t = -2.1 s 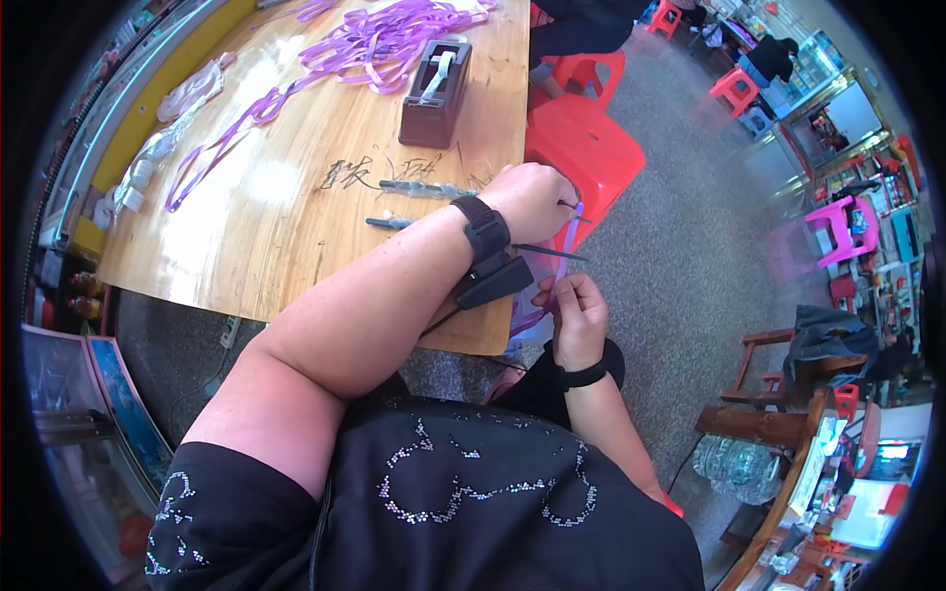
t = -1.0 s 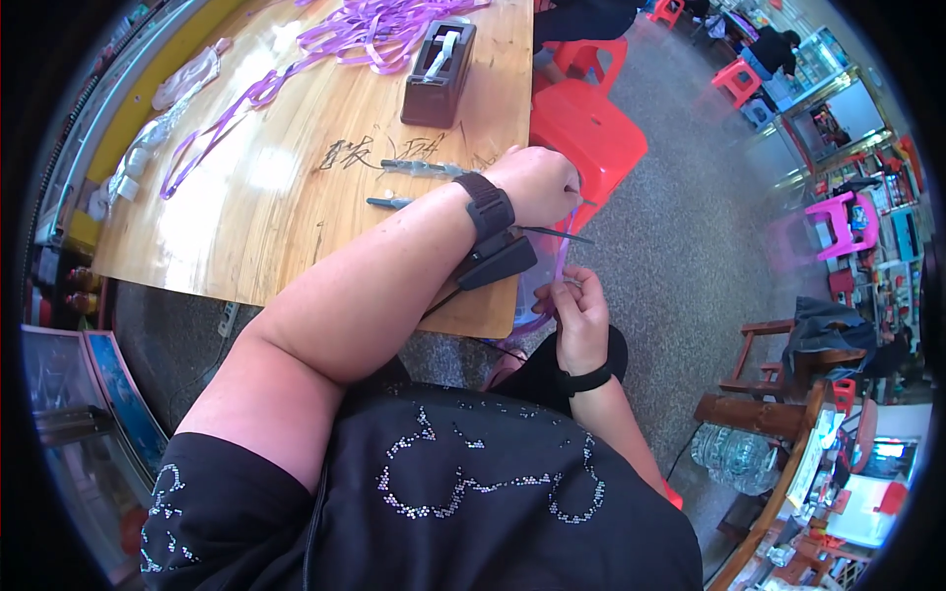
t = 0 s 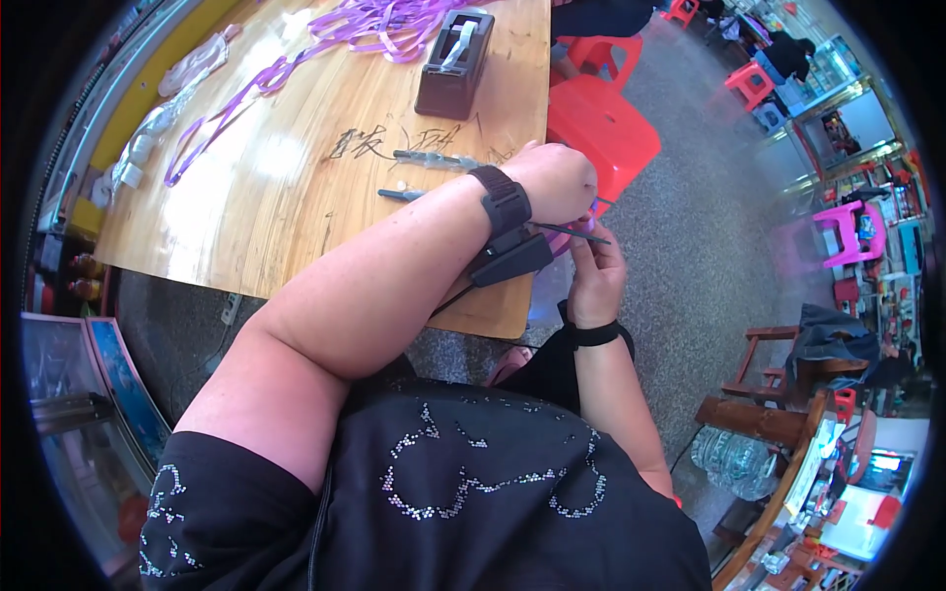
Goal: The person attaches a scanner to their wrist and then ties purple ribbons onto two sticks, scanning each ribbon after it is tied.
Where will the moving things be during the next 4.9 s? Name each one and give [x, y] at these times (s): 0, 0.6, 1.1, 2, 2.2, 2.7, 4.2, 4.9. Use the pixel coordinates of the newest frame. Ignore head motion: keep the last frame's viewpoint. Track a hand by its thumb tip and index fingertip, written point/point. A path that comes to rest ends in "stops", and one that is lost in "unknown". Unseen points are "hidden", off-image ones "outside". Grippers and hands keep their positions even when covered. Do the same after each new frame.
purple ribbon: [576, 229] [576, 230] [580, 258] [585, 257] [587, 259] [655, 295] [587, 208] [584, 238]
left hand: [585, 195]/[577, 202] [586, 190]/[577, 197] [589, 189]/[576, 197] [586, 189]/[584, 195] [585, 189]/[585, 194] [587, 232]/[601, 231] [593, 168]/[574, 164] [579, 192]/[579, 193]
right hand: [580, 235]/[580, 218] [580, 234]/[572, 225] [588, 255]/[576, 262] [590, 263]/[576, 276] [593, 268]/[579, 283] [678, 236]/[659, 267] [591, 205]/[577, 186] [580, 267]/[566, 274]

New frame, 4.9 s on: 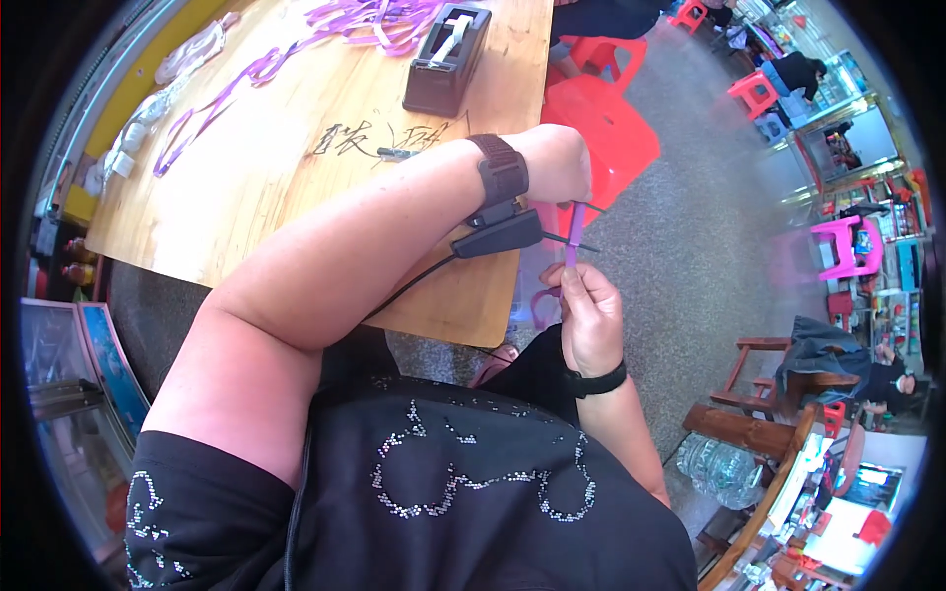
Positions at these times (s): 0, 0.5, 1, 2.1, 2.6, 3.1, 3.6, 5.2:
purple ribbon: [573, 244] [615, 262] [590, 194] [575, 228] [577, 226] [575, 223] [585, 244] [581, 240]
small piece of clear tape: hidden hidden hidden hidden hidden hidden [454, 59] [576, 225]
left hand: [570, 196]/[571, 197] [574, 246]/[587, 238] [608, 165]/[586, 166] [562, 237]/[558, 239] [577, 274]/[586, 269] [584, 276]/[585, 259] [595, 286]/[603, 260] [585, 295]/[591, 266]
right hand: [567, 275]/[553, 281] [637, 250]/[617, 273] [626, 204]/[619, 184] [569, 253]/[554, 259] [575, 256]/[560, 262] [632, 165]/[611, 152] [462, 52]/[466, 57] [580, 228]/[612, 228]

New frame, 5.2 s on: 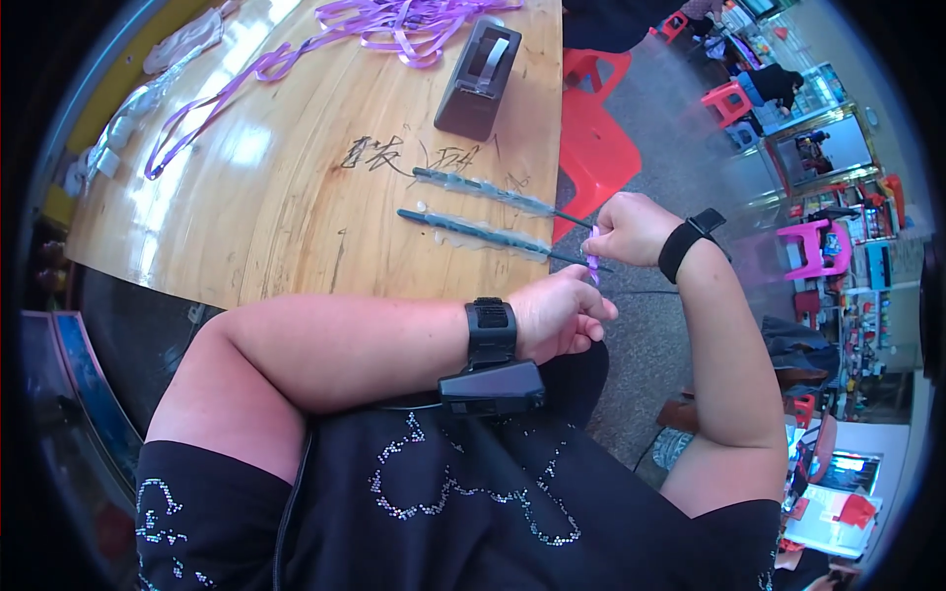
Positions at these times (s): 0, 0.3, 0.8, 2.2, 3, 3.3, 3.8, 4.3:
purple ribbon: [593, 262] [594, 252] [590, 251] [591, 254] [595, 254] [596, 255] [593, 253] [572, 285]
left hand: [601, 312]/[602, 285] [604, 314]/[600, 276] [599, 313]/[604, 282] [598, 311]/[602, 280] [599, 321]/[607, 287] [601, 319]/[607, 287] [600, 317]/[606, 283] [600, 356]/[629, 356]
right hand: [590, 249]/[616, 249] [637, 219]/[641, 237] [587, 252]/[563, 247] [590, 254]/[576, 256] [606, 254]/[580, 256] [609, 239]/[588, 247] [610, 239]/[584, 238] [590, 294]/[579, 289]

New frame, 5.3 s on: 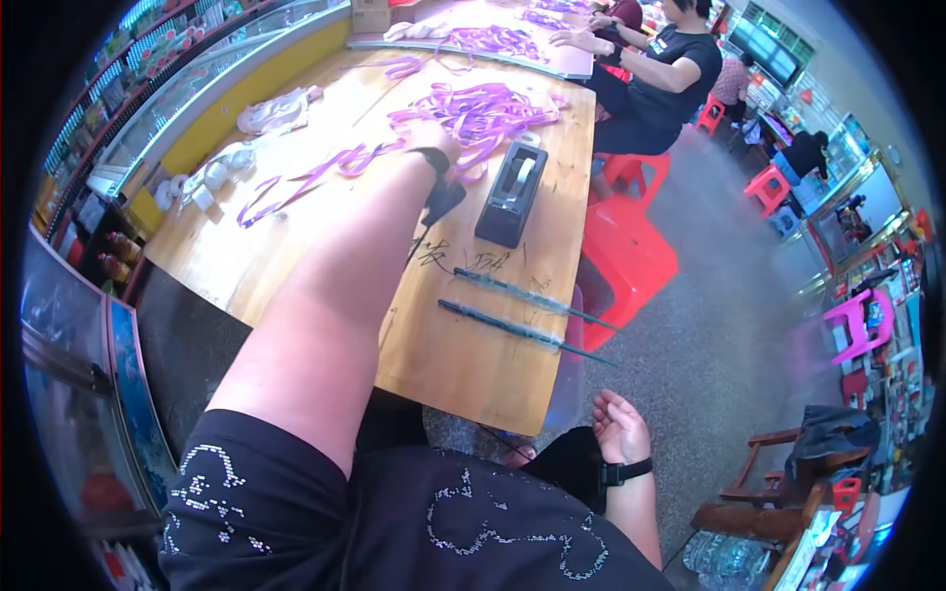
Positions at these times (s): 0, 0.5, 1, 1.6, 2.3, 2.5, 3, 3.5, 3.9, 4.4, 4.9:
purple ribbon: hidden hidden [707, 468] [658, 440] [626, 349] [604, 327] [585, 347] [580, 349] [577, 368] [577, 377] [581, 342]
left hand: [436, 140]/[423, 138] outside [753, 464]/[771, 430] [603, 454]/[620, 450] [590, 307]/[598, 301] [591, 309]/[602, 302] [596, 312]/[602, 309] [595, 314]/[601, 308] [595, 324]/[596, 319] stops
right hand: [607, 402]/[601, 390] [621, 406]/[614, 394] [732, 451]/[730, 385] [718, 393]/[704, 403] [636, 335]/[626, 336] [619, 317]/[609, 317] [608, 306]/[598, 303] [595, 332]/[578, 330] [585, 361]/[569, 362] [576, 385]/[565, 380] [586, 354]/[593, 341]

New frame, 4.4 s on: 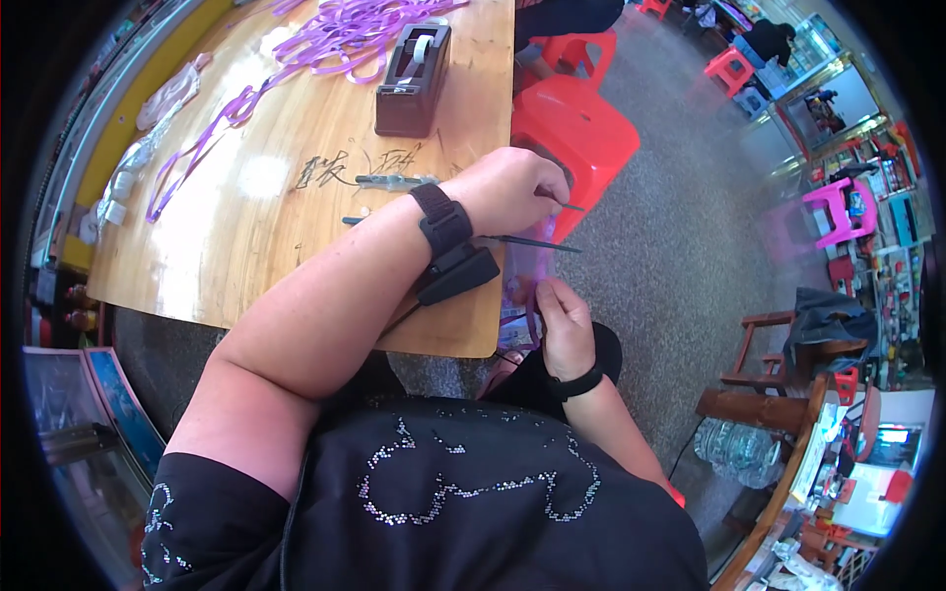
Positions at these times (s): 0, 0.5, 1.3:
purple ribbon: [541, 273] [538, 231] [549, 244]
right hand: [543, 283]/[530, 279] [548, 245]/[555, 229] [551, 255]/[548, 249]

